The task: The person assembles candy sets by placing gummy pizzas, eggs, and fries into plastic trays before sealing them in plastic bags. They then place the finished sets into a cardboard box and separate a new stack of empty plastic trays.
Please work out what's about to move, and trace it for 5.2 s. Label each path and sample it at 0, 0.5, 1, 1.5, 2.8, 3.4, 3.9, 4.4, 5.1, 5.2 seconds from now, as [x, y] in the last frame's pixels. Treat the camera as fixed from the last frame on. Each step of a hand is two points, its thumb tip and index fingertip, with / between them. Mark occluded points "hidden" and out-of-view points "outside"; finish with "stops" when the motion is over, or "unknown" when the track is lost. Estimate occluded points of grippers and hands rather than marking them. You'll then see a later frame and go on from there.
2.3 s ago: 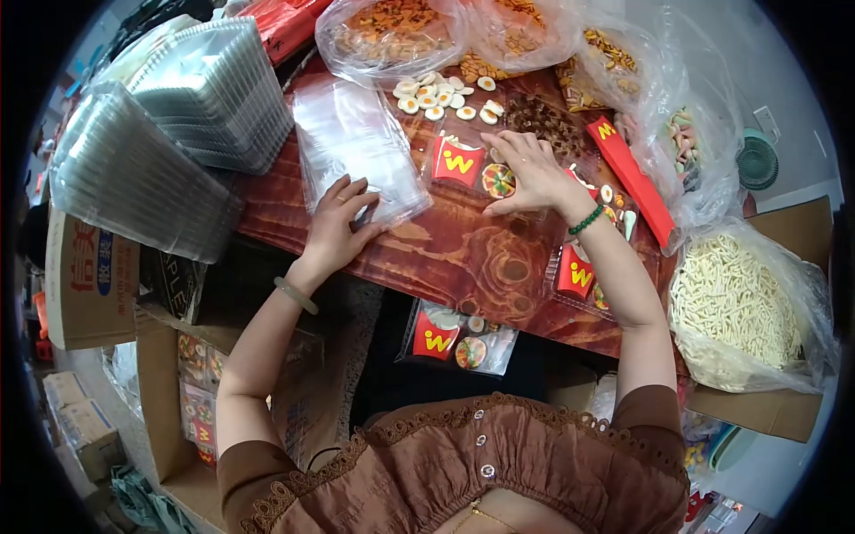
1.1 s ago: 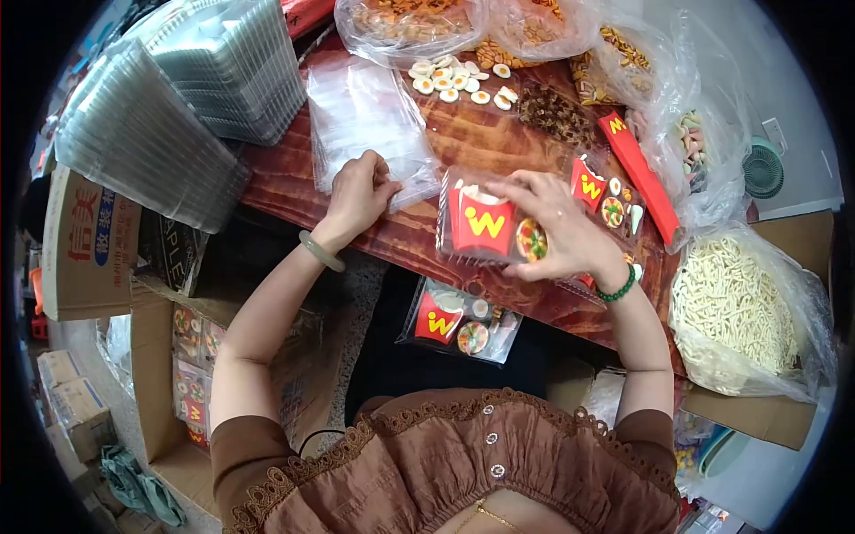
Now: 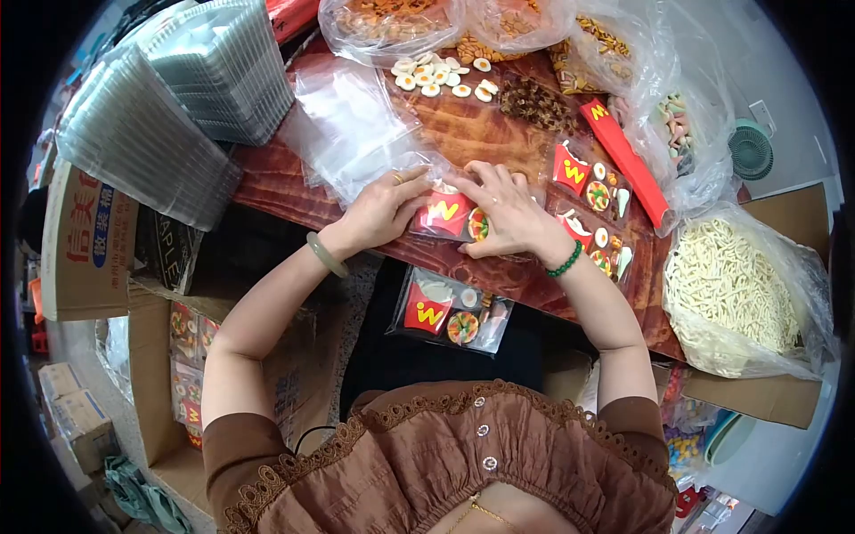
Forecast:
clear tray of gummy fries and pizza: [465, 218] [453, 203] [460, 202] [457, 208] [426, 186] [465, 319] [462, 302] [464, 296] [458, 309] [463, 314]
clear self-seal plastic bag: [377, 150] [381, 149] [398, 149] [413, 170] [426, 185] [464, 301] [464, 288] [467, 282] [459, 305] [464, 312]
left hand: [420, 203]/[433, 189] [433, 216]/[431, 207] [410, 202]/[415, 192] [440, 205]/[444, 173] [493, 254]/[515, 233] [434, 242]/[445, 225] [449, 219]/[459, 212] [428, 231]/[434, 222] [439, 286]/[445, 265] [448, 301]/[456, 277]
right hand: [473, 247]/[453, 171] [444, 229]/[459, 167] [442, 225]/[471, 169] [467, 256]/[478, 174] [489, 235]/[493, 185] [509, 237]/[506, 234] [462, 217]/[458, 203] [629, 195]/[611, 189] [531, 280]/[532, 264] [514, 284]/[516, 271]

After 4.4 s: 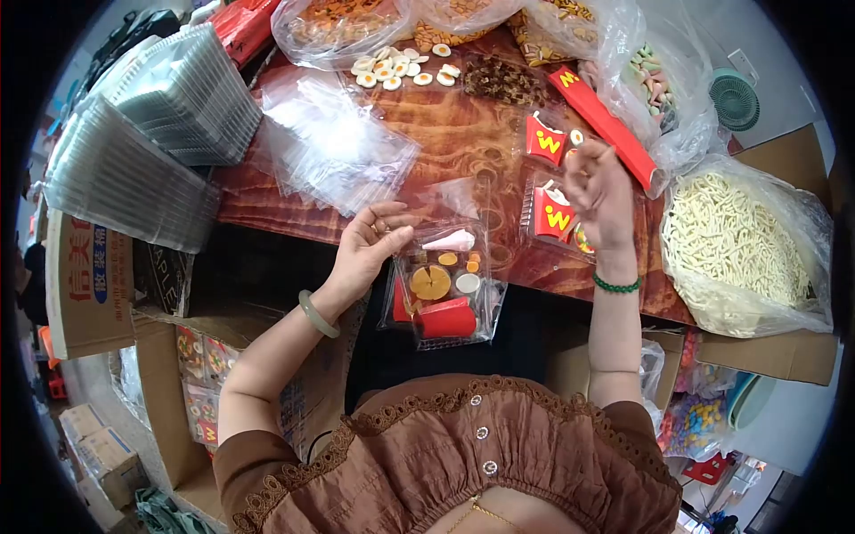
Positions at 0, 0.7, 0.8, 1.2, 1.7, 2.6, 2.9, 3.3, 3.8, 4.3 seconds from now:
clear tray of gummy fries and pizza: [448, 283] [441, 296] [447, 300] [458, 280] [449, 317] [463, 309] stops
clear self-seal plastic bag: [448, 268] [441, 292] [447, 298] [458, 280] [449, 317] [463, 309] stops
clear plastic tray lid: hidden hidden hidden hidden hidden [140, 73] [140, 82] [125, 33] outside [534, 162]
left hand: [398, 222]/[405, 212] [415, 275]/[419, 253] [422, 289]/[427, 264] [467, 438]/[490, 392] [403, 321]/[377, 263] [202, 137]/[167, 113] [183, 113]/[142, 101] [185, 108]/[148, 95] [319, 31]/[214, 31] [507, 142]/[512, 139]
right hand: [600, 154]/[581, 150] [508, 257]/[507, 240] [493, 264]/[494, 250] [510, 292]/[488, 274] [401, 246]/[402, 215] [148, 87]/[171, 66] [160, 87]/[170, 75] [147, 36]/[156, 21] outside [601, 232]/[618, 123]

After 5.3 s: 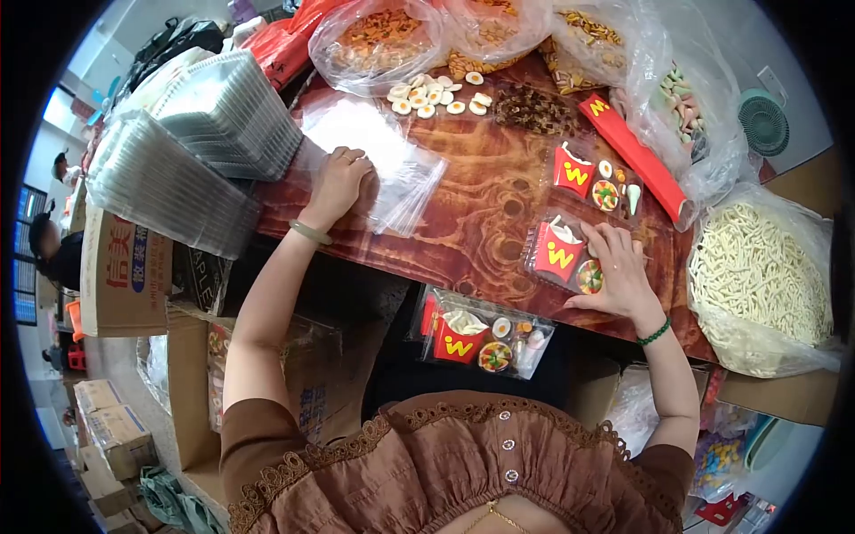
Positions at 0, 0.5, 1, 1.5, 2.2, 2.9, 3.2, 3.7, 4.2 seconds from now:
clear tray of gummy fries and pizza: [581, 262] [573, 263] [568, 264] [509, 249] [511, 242] [496, 261] [489, 243] [496, 245] [486, 228]
clear self-seal plastic bag: hidden hidden hidden [377, 158] [382, 159] [383, 169] [395, 174] [406, 184] [418, 184]
clear self-seal plastic bag: [367, 154] [576, 139] [588, 124] hidden hidden hidden hidden hidden hidden
clear plastic tray lid: [581, 262] [588, 261] [592, 258] [512, 246] [507, 240] [492, 261] [485, 243] [492, 245] [483, 229]
left hand: [362, 175]/[369, 164] [618, 83]/[618, 84] [640, 151]/[646, 142] [412, 216]/[400, 186] [414, 205]/[404, 201] [412, 208]/[405, 201] [422, 212]/[418, 207] [438, 233]/[445, 224] [446, 250]/[453, 240]
right hand: [574, 305]/[589, 225] [573, 303]/[590, 228] [572, 304]/[590, 227] [502, 290]/[520, 212] [497, 283]/[510, 201] [493, 294]/[472, 221] [485, 278]/[460, 215] [481, 274]/[484, 193] [470, 253]/[491, 191]

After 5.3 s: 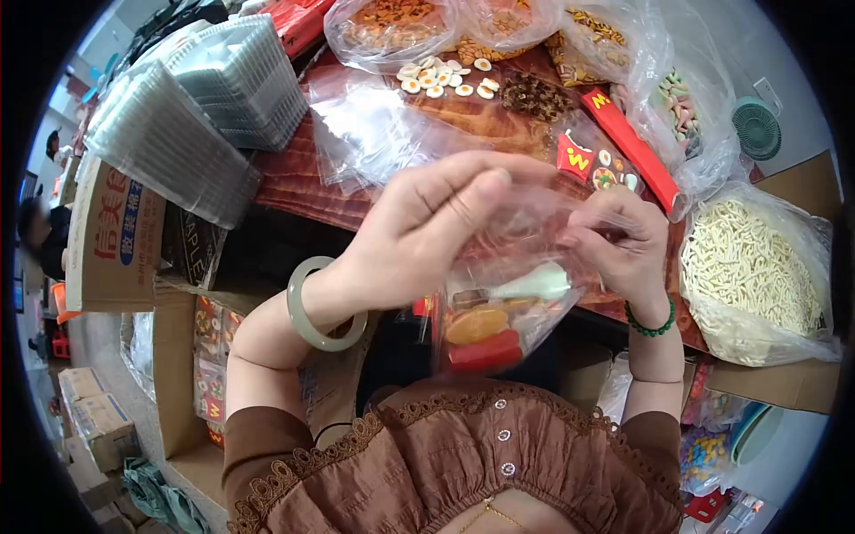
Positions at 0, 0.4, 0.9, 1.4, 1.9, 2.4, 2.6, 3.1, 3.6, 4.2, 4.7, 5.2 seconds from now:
clear tray of gummy fries and pizza: [505, 304] [476, 292] [481, 295] [483, 294] [473, 293] [497, 308] [496, 306] [488, 322] stops
clear tray of gummy fries and pizza: [597, 164] [597, 164] [597, 164] [597, 164] [597, 164] [597, 164] [597, 164] [594, 170] [589, 171] [572, 180] [521, 235] [523, 223]
clear self-seal plastic bag: [513, 278] [477, 276] [484, 279] [485, 290] [474, 292] [500, 309] [498, 306] [487, 321] stops
clear self-seal plastic bag: hidden hidden hidden hidden hidden hidden hidden hidden [437, 139] [433, 145] [420, 148] [412, 139]
left hand: [513, 183]/[544, 170] [444, 213]/[453, 217] [455, 213]/[466, 214] [459, 244]/[449, 253] [453, 256]/[461, 233] [523, 428]/[558, 413] [513, 362]/[560, 325] [499, 239]/[488, 186] [453, 196]/[454, 176] [455, 185]/[453, 167] [451, 187]/[445, 184] [449, 177]/[448, 169]
right hand: [562, 234]/[578, 230] [514, 203]/[526, 204] [507, 170]/[504, 168] [533, 243]/[533, 227] [553, 246]/[554, 243] [551, 301]/[530, 294] [534, 309]/[518, 289] [588, 195]/[607, 127] [589, 211]/[586, 142] [559, 208]/[572, 151] [524, 268]/[507, 199] [526, 256]/[510, 192]

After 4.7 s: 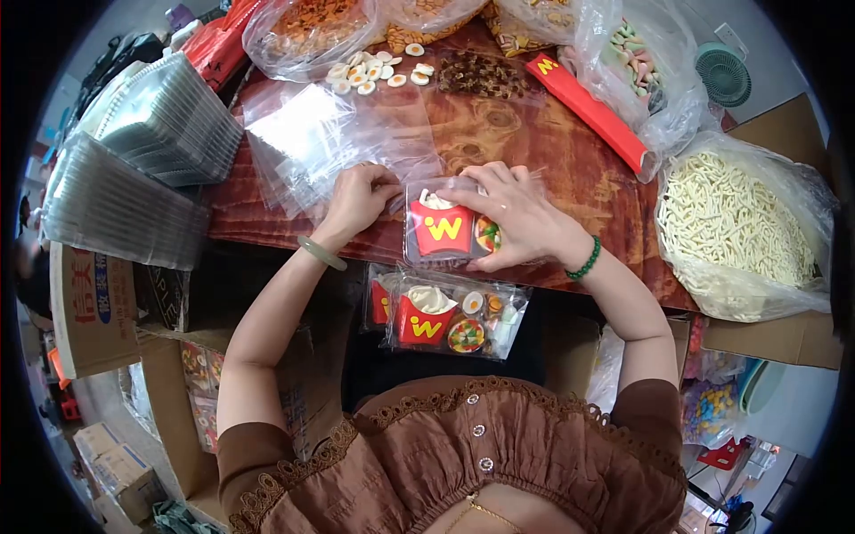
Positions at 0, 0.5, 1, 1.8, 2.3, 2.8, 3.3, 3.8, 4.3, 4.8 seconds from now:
clear tray of gummy fries and pizza: [472, 227] [474, 212] [481, 214] [460, 206] [461, 205] [444, 196] [446, 201] [448, 267] [438, 298] [445, 298]
clear self-seal plastic bag: [354, 152] [346, 145] [353, 148] [367, 150] [368, 150] [380, 155] [409, 178] [454, 258] [436, 284] [445, 284]
left hand: [393, 188]/[387, 185] [390, 177]/[388, 169] [393, 170]/[384, 166] [396, 179]/[398, 169] [399, 195]/[399, 184] [417, 216]/[418, 206] [423, 211]/[430, 185] [497, 270]/[540, 251] [390, 218]/[403, 221] [406, 218]/[417, 212]
right hand: [479, 262]/[447, 194] [481, 248]/[452, 184] [491, 252]/[456, 182] [475, 237]/[434, 180] [464, 243]/[444, 172] [429, 222]/[454, 154] [502, 250]/[481, 201] [510, 232]/[517, 197] [474, 197]/[488, 196] [418, 202]/[411, 198]

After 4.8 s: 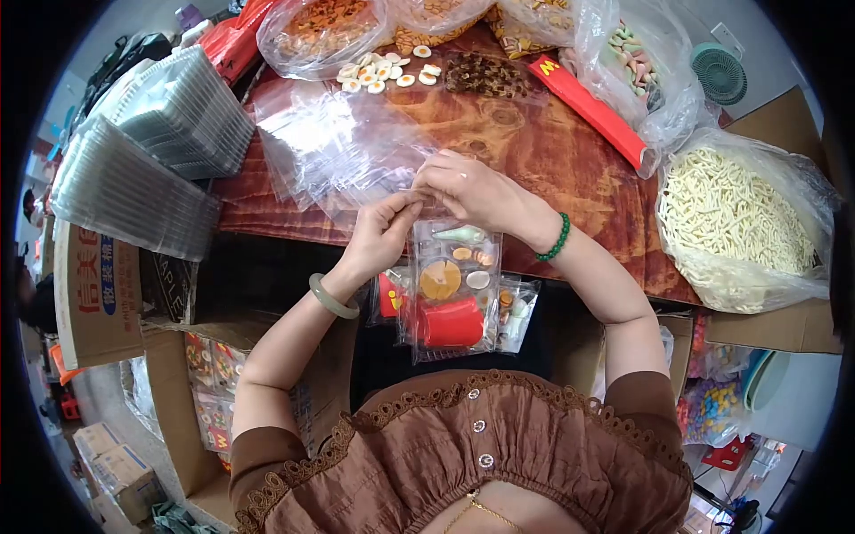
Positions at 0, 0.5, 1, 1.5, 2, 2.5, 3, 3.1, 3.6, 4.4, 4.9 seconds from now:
clear tray of gummy fries and pizza: [454, 286] [449, 277] [455, 289] [462, 297] [484, 299] [465, 312] [463, 316] [457, 315] [433, 351] [355, 370] [212, 412]
bagged gummy candy sets: [433, 299] [433, 299] [433, 299] hidden hidden hidden [453, 312] [448, 312] [426, 335] [351, 353] [229, 395]
clear self-seal plastic bag: [454, 271] [445, 262] [455, 288] [462, 294] [484, 299] [465, 312] [463, 316] [457, 315] [433, 351] [355, 370] [212, 412]
left hand: [416, 207]/[427, 202] [396, 215]/[407, 208] [376, 233]/[387, 212] [424, 290]/[432, 246] [480, 394]/[504, 372] [440, 325]/[445, 297] [434, 324]/[370, 272] [438, 326]/[376, 279] [427, 369]/[353, 316] [334, 405]/[263, 357] [184, 486]/[174, 455]
right hand: [429, 191]/[423, 187] [627, 109]/[616, 108] [496, 241]/[508, 239] [523, 241]/[521, 241] [540, 309]/[509, 288] [632, 322]/[628, 324] [538, 314]/[537, 289] [515, 319]/[520, 290] [450, 352]/[440, 281] [367, 356]/[347, 318] [191, 422]/[195, 383]

